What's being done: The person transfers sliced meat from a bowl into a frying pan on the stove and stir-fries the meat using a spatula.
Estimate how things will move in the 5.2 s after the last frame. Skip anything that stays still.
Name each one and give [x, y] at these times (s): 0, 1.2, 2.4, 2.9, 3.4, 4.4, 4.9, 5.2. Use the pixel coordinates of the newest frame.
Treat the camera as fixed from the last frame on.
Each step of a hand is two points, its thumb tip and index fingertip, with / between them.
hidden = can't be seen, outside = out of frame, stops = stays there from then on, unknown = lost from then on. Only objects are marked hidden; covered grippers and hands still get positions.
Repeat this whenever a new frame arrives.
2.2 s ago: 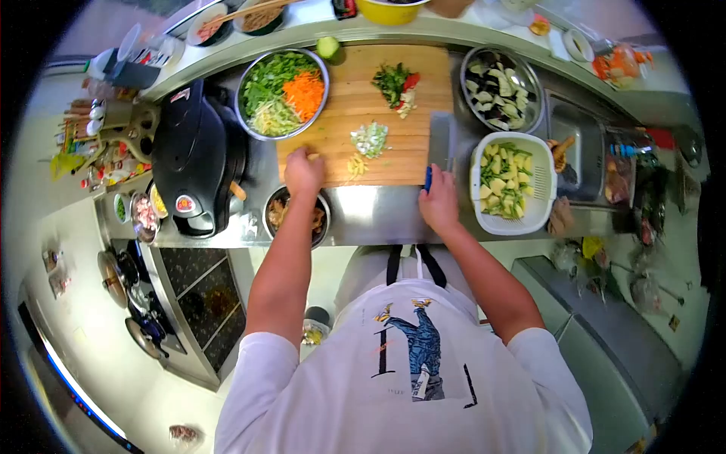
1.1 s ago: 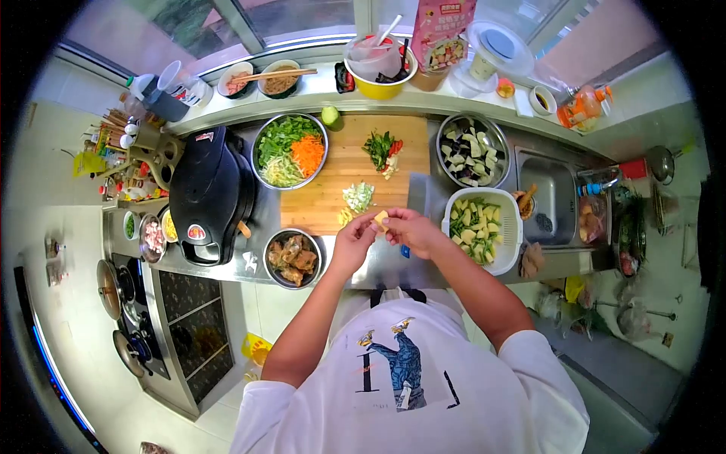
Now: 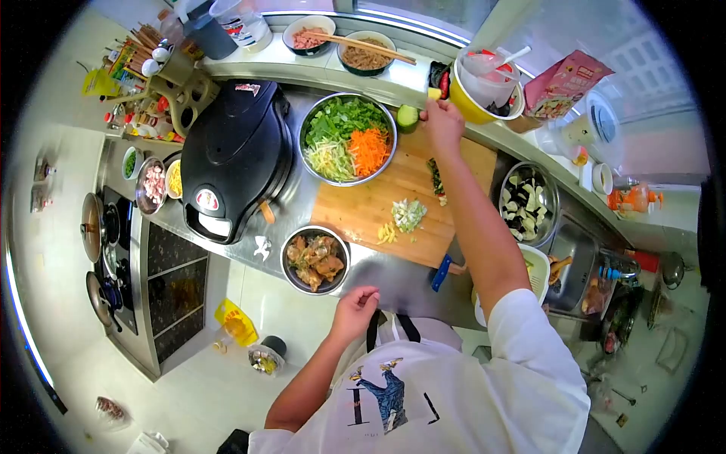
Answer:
left hand: [376, 296]/[376, 291] [318, 331]/[320, 331] [265, 405]/[270, 403] [238, 390]/[242, 389] [216, 377]/[219, 375] [214, 378]/[216, 376] [224, 386]/[227, 385] [215, 386]/[217, 385]
right hand: [427, 98]/[428, 104] [360, 264]/[373, 277] [175, 360]/[178, 356] [115, 305]/[111, 294] [91, 291]/[94, 287] [101, 295]/[102, 286] [111, 300]/[117, 299] [171, 310]/[172, 310]

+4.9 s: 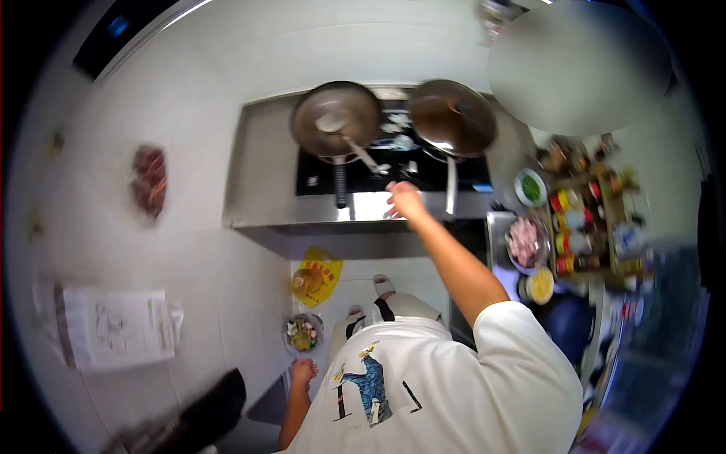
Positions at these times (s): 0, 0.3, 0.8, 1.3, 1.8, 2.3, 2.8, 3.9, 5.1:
steel bowl for sliced meat: [526, 242] [526, 242] [526, 242] [526, 242] [526, 242] [526, 242] [526, 242] [506, 207] [414, 215]
sliced raw meat: [523, 241] [523, 241] [523, 241] [523, 241] [523, 241] [523, 241] [522, 241] [498, 205] [407, 216]
left hand: [311, 358]/[312, 360] [291, 338]/[295, 340] [345, 315]/[342, 318] [376, 352]/[374, 353] [338, 372]/[341, 374] [306, 336]/[310, 340] [298, 348]/[300, 351] [419, 266]/[419, 266] [376, 236]/[385, 234]
right hand: [389, 184]/[388, 191] [420, 305]/[418, 305] [452, 381]/[445, 384] [463, 405]/[460, 408] [471, 378]/[468, 382] [452, 338]/[453, 344] [512, 261]/[504, 266] [528, 238]/[521, 236] [459, 214]/[455, 219]

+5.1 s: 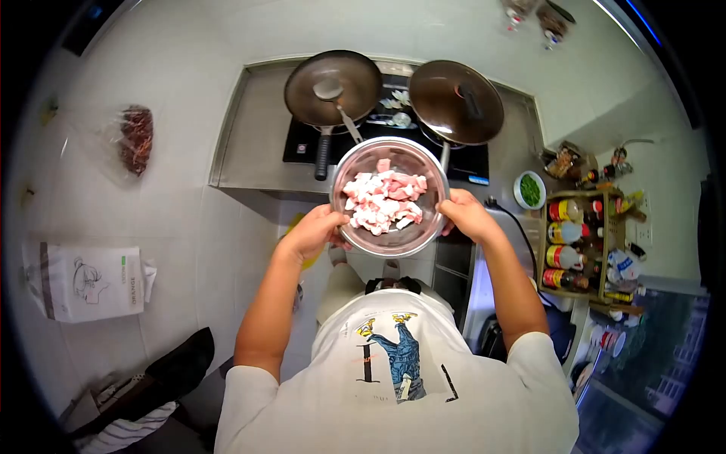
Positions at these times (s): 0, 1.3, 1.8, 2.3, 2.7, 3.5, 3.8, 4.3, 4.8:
metal spatula: [345, 117] [323, 85] [309, 96] [312, 84] [318, 87] [327, 78] [318, 76] [328, 76] [342, 61]
steel bowl for sliced meat: [389, 197] [273, 96] [284, 82] [289, 78] [288, 75] [290, 77] [292, 76] [305, 63] [300, 48]
sliced raw meat: [383, 197] [261, 98] [267, 87] [278, 86] [276, 81] [279, 82] [280, 78] [290, 70] [296, 66]
left hand: [345, 214]/[356, 213] [262, 126]/[271, 119] [274, 107]/[280, 101] [278, 101]/[285, 98] [278, 99]/[282, 96] [279, 100]/[283, 95] [280, 98]/[283, 92] [290, 85]/[289, 79] [286, 68]/[288, 64]
right hand: [438, 204]/[434, 209] [349, 118]/[354, 114] [331, 118]/[336, 105] [327, 102]/[332, 88] [336, 103]/[343, 91] [357, 101]/[368, 90] [342, 92]/[352, 84] [352, 93]/[362, 88] [365, 80]/[376, 74]

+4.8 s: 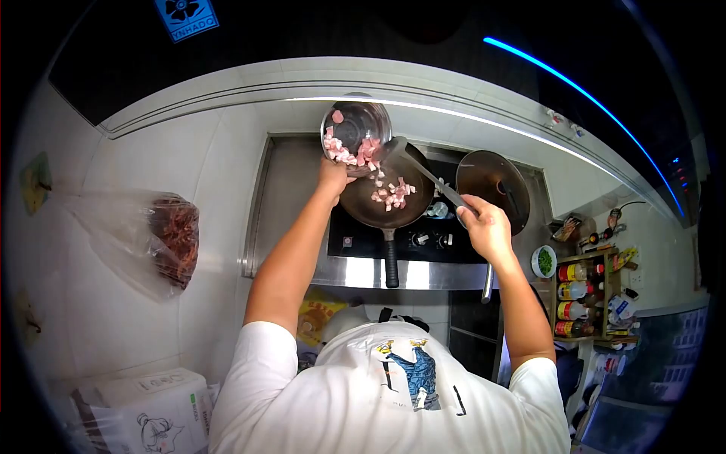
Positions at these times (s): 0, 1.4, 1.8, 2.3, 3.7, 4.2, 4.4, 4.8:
metal spatula: [430, 176] [423, 188] [420, 196] [420, 203] [411, 221] [411, 221] [411, 221] [404, 209]
steel bowl for sliced meat: [356, 134] [363, 137] [357, 136] [317, 156] [512, 298] [531, 306] stops
sliced raw meat: [369, 167] [389, 195] [389, 195] [387, 190] stops
left hand: [344, 159]/[342, 151] [335, 163]/[324, 143] [330, 161]/[317, 140] [314, 188]/[319, 182] [480, 322]/[476, 321] [396, 317]/[399, 321] [379, 283]/[387, 292] [396, 252]/[396, 262]
right hand: [461, 209]/[466, 198] [446, 213]/[451, 203] [448, 228]/[453, 217] [440, 224]/[444, 219] [518, 324]/[513, 326] [517, 328]/[509, 332] [477, 314]/[475, 315] [413, 232]/[426, 222]

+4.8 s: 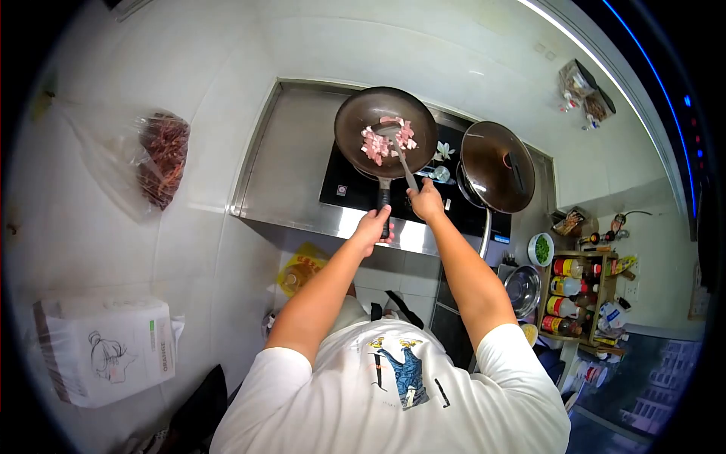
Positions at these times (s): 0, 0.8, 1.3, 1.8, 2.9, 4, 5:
metal spatula: [404, 162] [399, 186] [399, 186] [395, 175] [415, 161] stops
left hand: [389, 204]/[389, 216] [372, 204]/[371, 216] stops
right hand: [410, 188]/[425, 180] [582, 210]/[592, 208] [673, 194]/[671, 190] [407, 209]/[430, 202] [450, 191]/[450, 185] [442, 188]/[442, 182] [435, 183]/[434, 178]

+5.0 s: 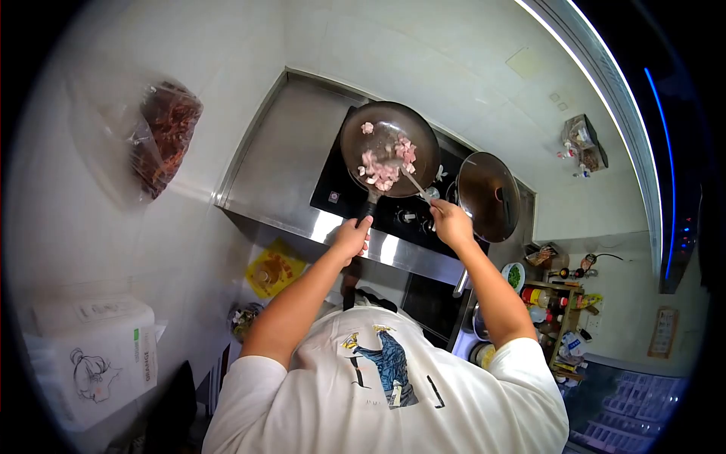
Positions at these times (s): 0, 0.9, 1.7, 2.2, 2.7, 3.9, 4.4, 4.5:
metal spatula: [413, 182] [446, 185] [425, 153] [434, 187] [412, 151] [430, 193] [411, 182] [422, 191]
sliced raw meat: [386, 162] [383, 153] [380, 153] [382, 165] [379, 145] [388, 170] [382, 154] [384, 157]
right hand: [434, 208]/[433, 203] [477, 208]/[475, 201] [431, 161]/[429, 160] [471, 210]/[468, 205] [423, 167]/[423, 165] [466, 215]/[463, 210] [440, 204]/[438, 200] [455, 218]/[452, 214]

